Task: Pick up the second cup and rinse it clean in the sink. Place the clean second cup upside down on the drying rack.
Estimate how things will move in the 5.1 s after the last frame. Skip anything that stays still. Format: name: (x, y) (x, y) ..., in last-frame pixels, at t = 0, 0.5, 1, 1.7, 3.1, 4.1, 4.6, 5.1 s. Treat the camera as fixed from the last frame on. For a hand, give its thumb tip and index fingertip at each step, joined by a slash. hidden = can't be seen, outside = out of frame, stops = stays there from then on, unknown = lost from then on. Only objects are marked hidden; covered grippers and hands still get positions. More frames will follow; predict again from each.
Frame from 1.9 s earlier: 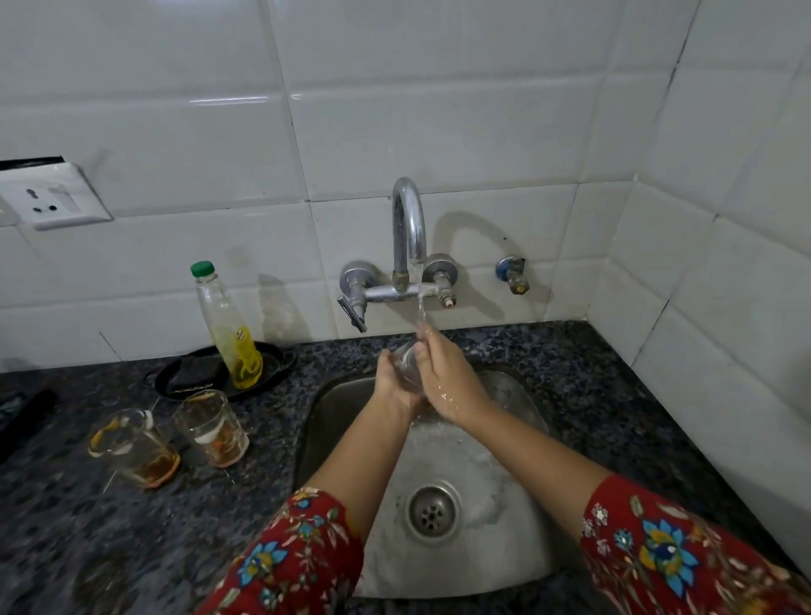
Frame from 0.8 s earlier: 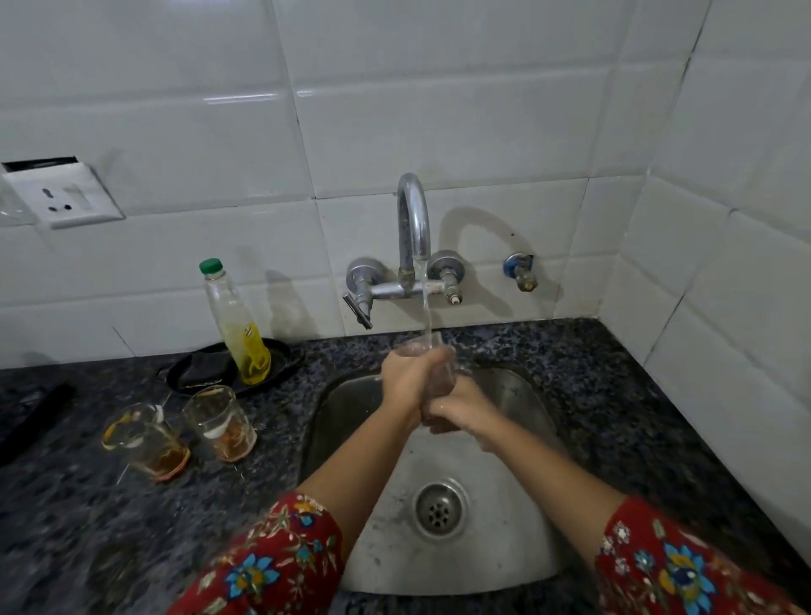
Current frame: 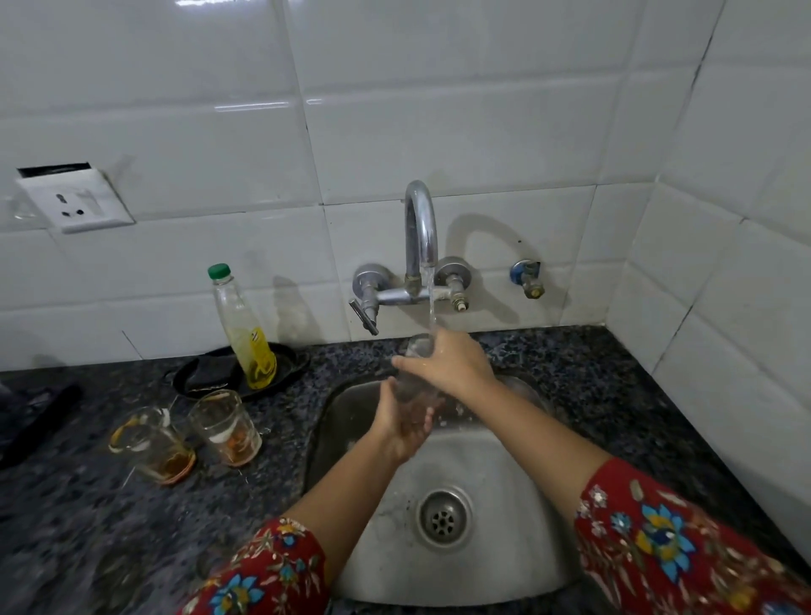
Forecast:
clear glass cup: (418, 377) (438, 398) (443, 408) (448, 391) (461, 406) (237, 389) outside outside
left hand: (390, 376)/(432, 390) (441, 358)/(445, 376) (457, 370)/(465, 371) (431, 329)/(408, 338) (413, 405)/(406, 384) (148, 409)/(155, 389) outside outside
right hand: (390, 358)/(423, 356) (434, 444)/(448, 410) (426, 439)/(419, 423) (418, 398)/(429, 379) (444, 422)/(484, 372) (261, 367)/(259, 374) outside/(14, 373) outside

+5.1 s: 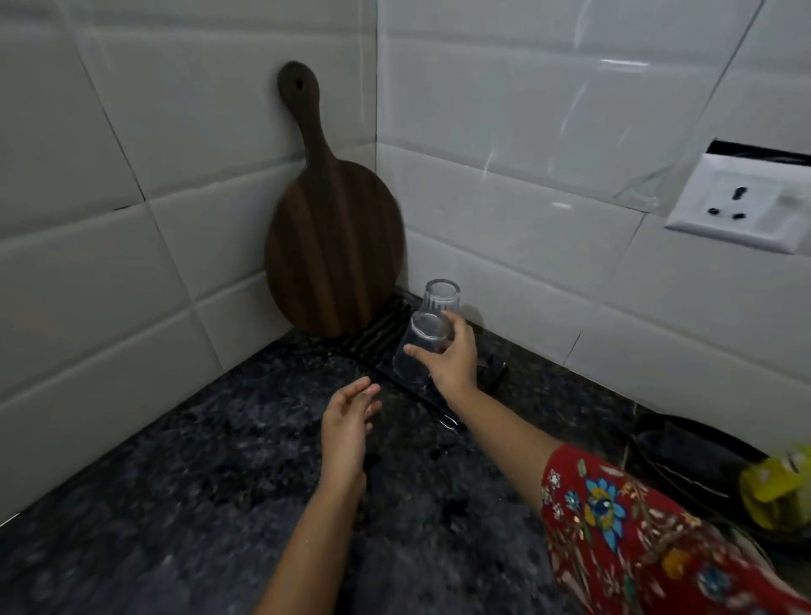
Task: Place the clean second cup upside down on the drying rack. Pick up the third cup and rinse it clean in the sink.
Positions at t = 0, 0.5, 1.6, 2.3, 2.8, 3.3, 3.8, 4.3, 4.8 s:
clear glass cup: (421, 345) (415, 341) (445, 365) (445, 365) hidden hidden hidden hidden hidden
left hand: (370, 386)/(371, 378) (367, 390)/(370, 379) outside outside outside outside outside outside outside
right hand: (403, 347)/(440, 316) (396, 348)/(429, 313) outside outside outside outside outside outside outside

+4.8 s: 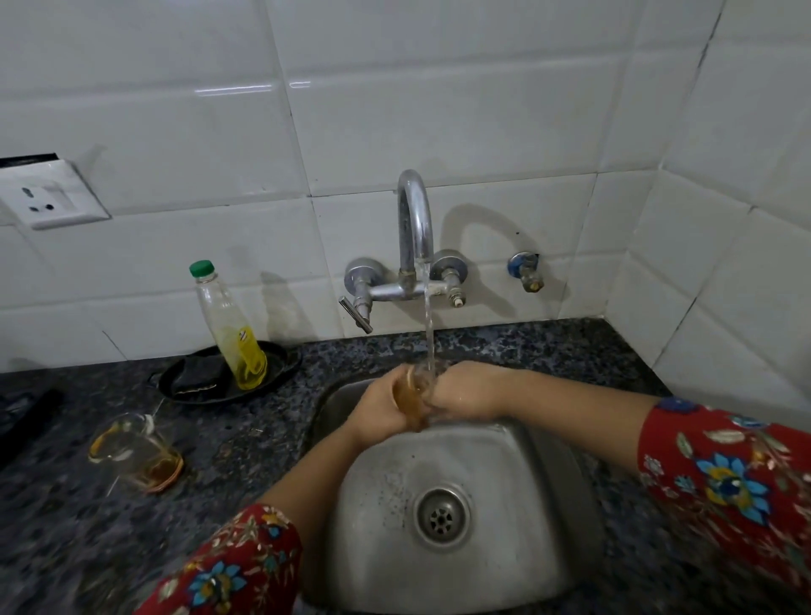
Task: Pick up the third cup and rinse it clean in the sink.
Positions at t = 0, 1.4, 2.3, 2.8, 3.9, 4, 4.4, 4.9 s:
clear glass cup: (417, 394) (422, 390) (408, 447) (410, 447) (418, 392) (419, 389) (420, 392) (414, 448)
left hand: (431, 424)/(429, 383) (441, 422)/(442, 381) (382, 464)/(393, 423) (392, 468)/(392, 426) (444, 410)/(433, 382) (439, 402)/(421, 367) (440, 414)/(434, 385) (394, 475)/(400, 427)
right hand: (429, 412)/(430, 413) (445, 405)/(438, 410) (428, 440)/(411, 437) (437, 432)/(416, 443) (437, 410)/(435, 413) (427, 419)/(427, 424) (440, 421)/(431, 434) (426, 469)/(404, 450)

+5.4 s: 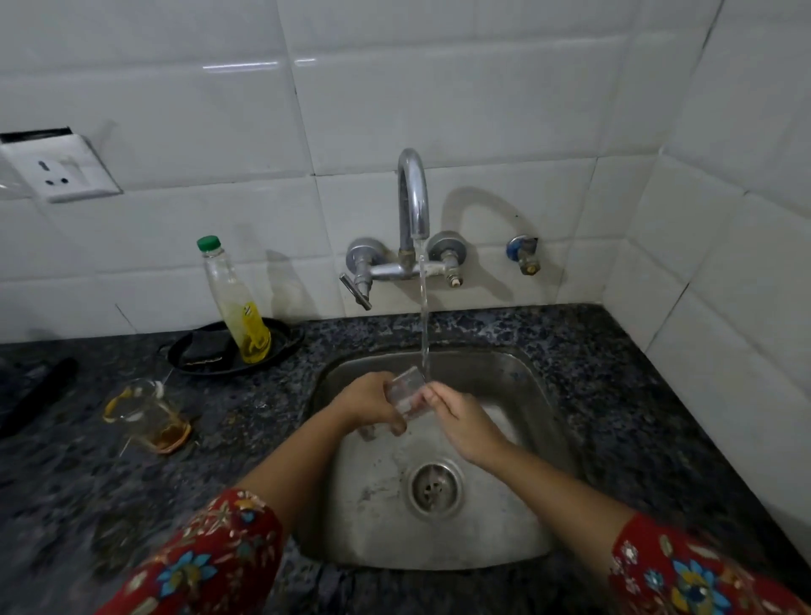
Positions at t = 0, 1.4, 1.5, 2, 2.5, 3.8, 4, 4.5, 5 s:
clear glass cup: (398, 398) (413, 369) (403, 389) (407, 411) (416, 391) (399, 341) (407, 346) (428, 370) (427, 372)
left hand: (400, 432)/(402, 401) (438, 391)/(434, 363) (431, 401)/(438, 379) (428, 409)/(437, 395) (440, 399)/(434, 361) (425, 325)/(385, 339) (422, 336)/(429, 344) (430, 336)/(440, 339) (415, 327)/(428, 342)
right hand: (427, 388)/(413, 406) (415, 334)/(414, 363) (419, 343)/(416, 373) (412, 354)/(412, 383) (418, 332)/(419, 373) (422, 366)/(431, 348) (404, 389)/(405, 385) (418, 398)/(411, 403) (428, 377)/(415, 391)

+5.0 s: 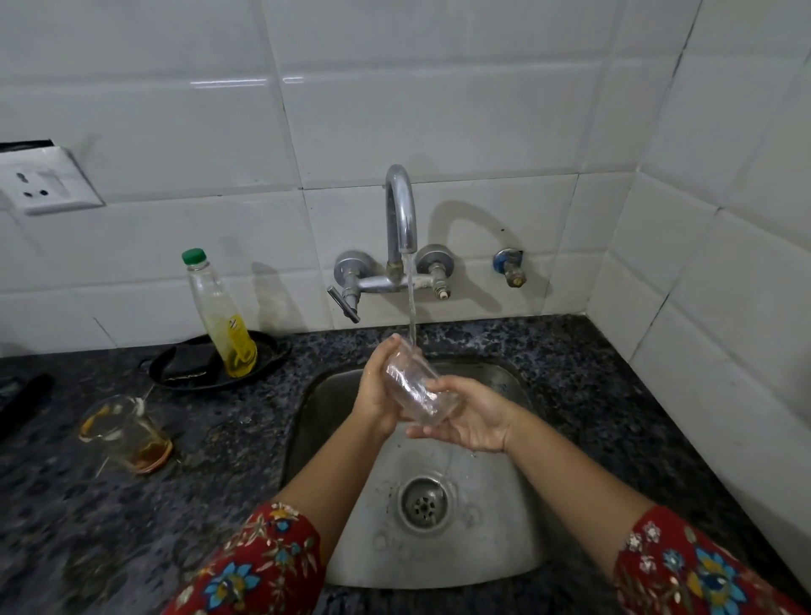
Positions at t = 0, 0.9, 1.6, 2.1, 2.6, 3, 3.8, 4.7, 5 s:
clear glass cup: (417, 383) (426, 388) (422, 403) (422, 404) (422, 407) (414, 389) (420, 381) (438, 385) (454, 380)
left hand: (404, 338)/(418, 353) (429, 357)/(430, 363) (437, 362)/(440, 358) (430, 360)/(438, 365) (433, 362)/(438, 368) (396, 346)/(411, 369) (424, 343)/(413, 355) (386, 320)/(359, 285) (408, 375)/(420, 368)
right hand: (417, 388)/(405, 403) (415, 433)/(428, 414) (401, 417)/(395, 416) (397, 413)/(398, 414) (399, 403)/(396, 416) (400, 397)/(422, 384) (406, 423)/(429, 387) (429, 410)/(451, 381) (441, 390)/(477, 345)

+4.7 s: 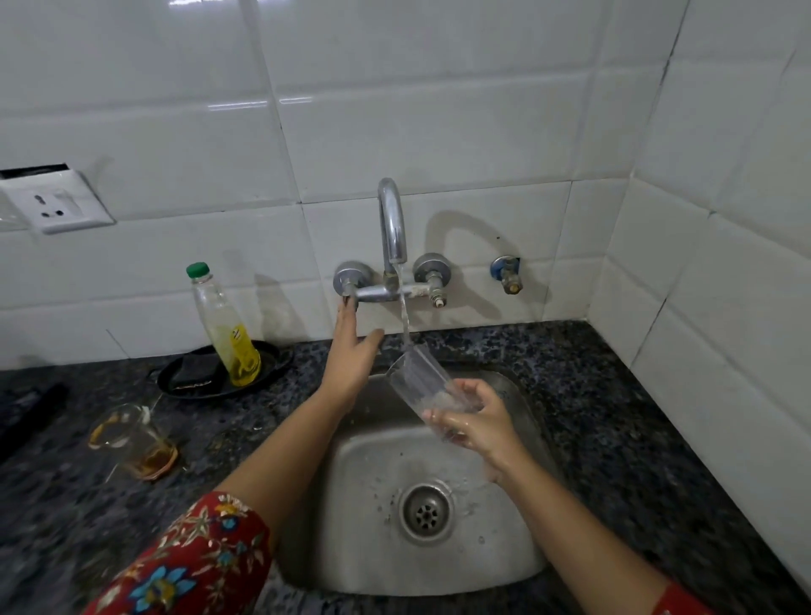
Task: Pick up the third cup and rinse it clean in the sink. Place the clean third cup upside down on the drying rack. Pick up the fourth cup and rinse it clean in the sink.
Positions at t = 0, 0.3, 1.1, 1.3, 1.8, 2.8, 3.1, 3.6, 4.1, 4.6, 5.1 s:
clear glass cup: (431, 392) (445, 387) (394, 371) (299, 352) (35, 339) outside stops
glass cup with orange-stained rim: (134, 443) (134, 443) (134, 443) (134, 443) (134, 443) (134, 443) (134, 443) (134, 443) (137, 438) (222, 424) (414, 390)
left hand: (379, 328)/(354, 294) (400, 381)/(412, 375) (336, 390)/(336, 364) (199, 371)/(195, 349) outside outside outside outside (18, 498)/(35, 483) (156, 438)/(170, 426) (350, 305)/(333, 307)
right hand: (421, 417)/(444, 388) (430, 396)/(468, 352) (401, 348)/(416, 347) (308, 336)/(304, 351) (22, 322)/(34, 343) outside outside (29, 432)/(21, 414) (106, 470)/(149, 427) (185, 434)/(234, 420) (383, 402)/(417, 383)

